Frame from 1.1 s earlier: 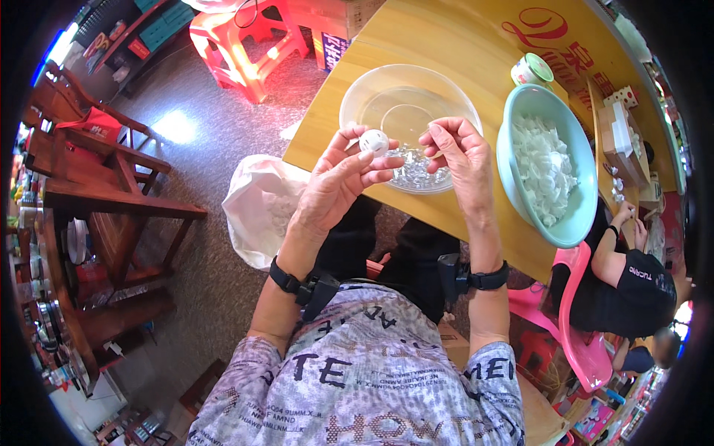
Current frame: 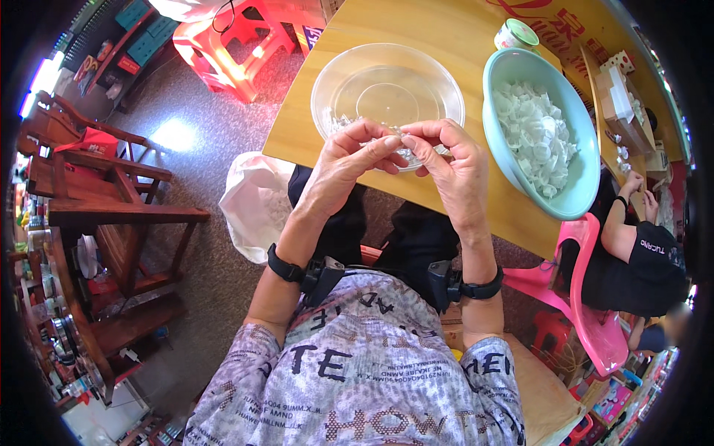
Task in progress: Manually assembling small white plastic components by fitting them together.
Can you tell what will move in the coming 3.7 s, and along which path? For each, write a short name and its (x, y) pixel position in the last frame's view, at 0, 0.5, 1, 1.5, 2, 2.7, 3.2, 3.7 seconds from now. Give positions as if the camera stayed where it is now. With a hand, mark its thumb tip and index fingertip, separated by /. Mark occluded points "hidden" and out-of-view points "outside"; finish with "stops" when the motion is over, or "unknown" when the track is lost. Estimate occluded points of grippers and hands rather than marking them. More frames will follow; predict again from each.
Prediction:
round white plastic component: (395, 138) (383, 130) (382, 139) (383, 146) (378, 147) (380, 152) (382, 160) (387, 181)
small white pin insert: hidden (397, 139) (393, 140) (394, 145) (389, 148) (392, 153) (395, 161) (397, 180)
left hand: (388, 140)/(395, 142) (369, 129)/(379, 105) (376, 150)/(368, 125) (379, 155)/(378, 127) (382, 161)/(371, 133) (379, 168)/(370, 140) (377, 178)/(374, 144) (385, 202)/(383, 178)
right hand: (411, 139)/(410, 133) (405, 148)/(406, 141) (401, 151)/(405, 143) (407, 152)/(407, 143) (398, 156)/(403, 149) (401, 160)/(405, 154) (402, 168)/(404, 159) (404, 184)/(405, 178)

